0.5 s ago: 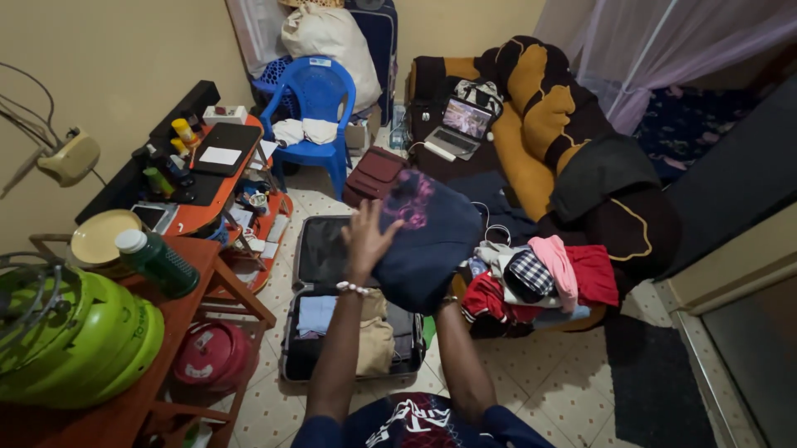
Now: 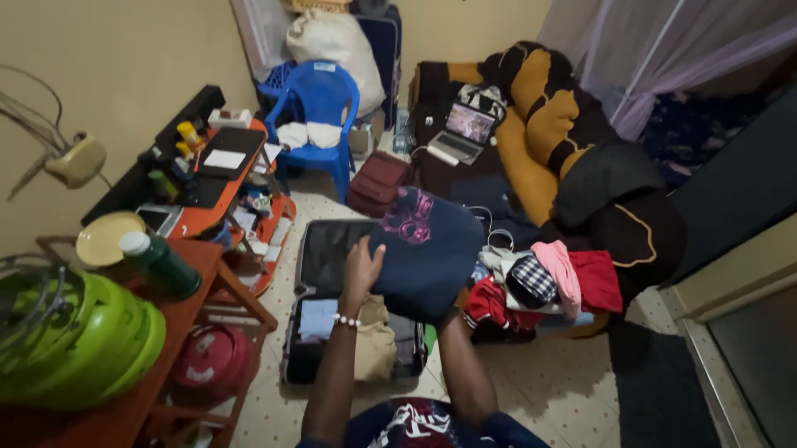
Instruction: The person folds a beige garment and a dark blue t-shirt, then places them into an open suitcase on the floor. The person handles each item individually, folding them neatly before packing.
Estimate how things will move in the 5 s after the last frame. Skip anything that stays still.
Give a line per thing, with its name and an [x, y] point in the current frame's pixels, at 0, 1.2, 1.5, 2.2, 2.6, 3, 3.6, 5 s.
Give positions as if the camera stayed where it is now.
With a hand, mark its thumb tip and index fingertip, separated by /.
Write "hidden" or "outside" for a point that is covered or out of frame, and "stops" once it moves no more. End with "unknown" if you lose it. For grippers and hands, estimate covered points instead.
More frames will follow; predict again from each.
dark blue t-shirt with pink print: [423, 253] [365, 266] [356, 267] [369, 268] [421, 255] [425, 270] [438, 286] [388, 283]
left hand: [385, 242]/[368, 227] [392, 267]/[373, 248] [386, 265]/[366, 248] [390, 256]/[370, 240] [425, 228]/[407, 216] [436, 213]/[431, 204] [393, 251]/[397, 256] [353, 291]/[359, 288]
right hand: [444, 239]/[422, 240] [379, 231]/[382, 205] [380, 215]/[386, 203] [427, 232]/[425, 229] [442, 245]/[422, 244] [454, 257]/[435, 254] [464, 257]/[446, 253] [423, 283]/[406, 282]

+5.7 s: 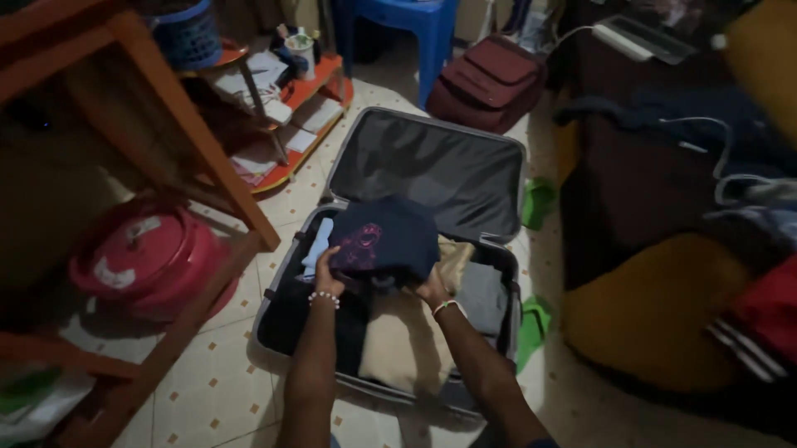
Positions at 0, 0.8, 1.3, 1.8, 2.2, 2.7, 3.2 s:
dark blue t-shirt with pink print: [384, 241] [361, 251] [360, 255] [358, 256] [358, 262] [356, 256] [375, 259]
left hand: [337, 243]/[346, 238] [339, 242]/[329, 226] [362, 249]/[346, 228] [361, 249]/[346, 229] [362, 251]/[348, 231] [361, 251]/[347, 231] [419, 260]/[403, 242]
right hand: [422, 244]/[403, 244] [396, 243]/[400, 244] [361, 259]/[375, 233] [361, 263]/[374, 238] [361, 265]/[373, 242] [361, 275]/[367, 254] [414, 301]/[415, 279]

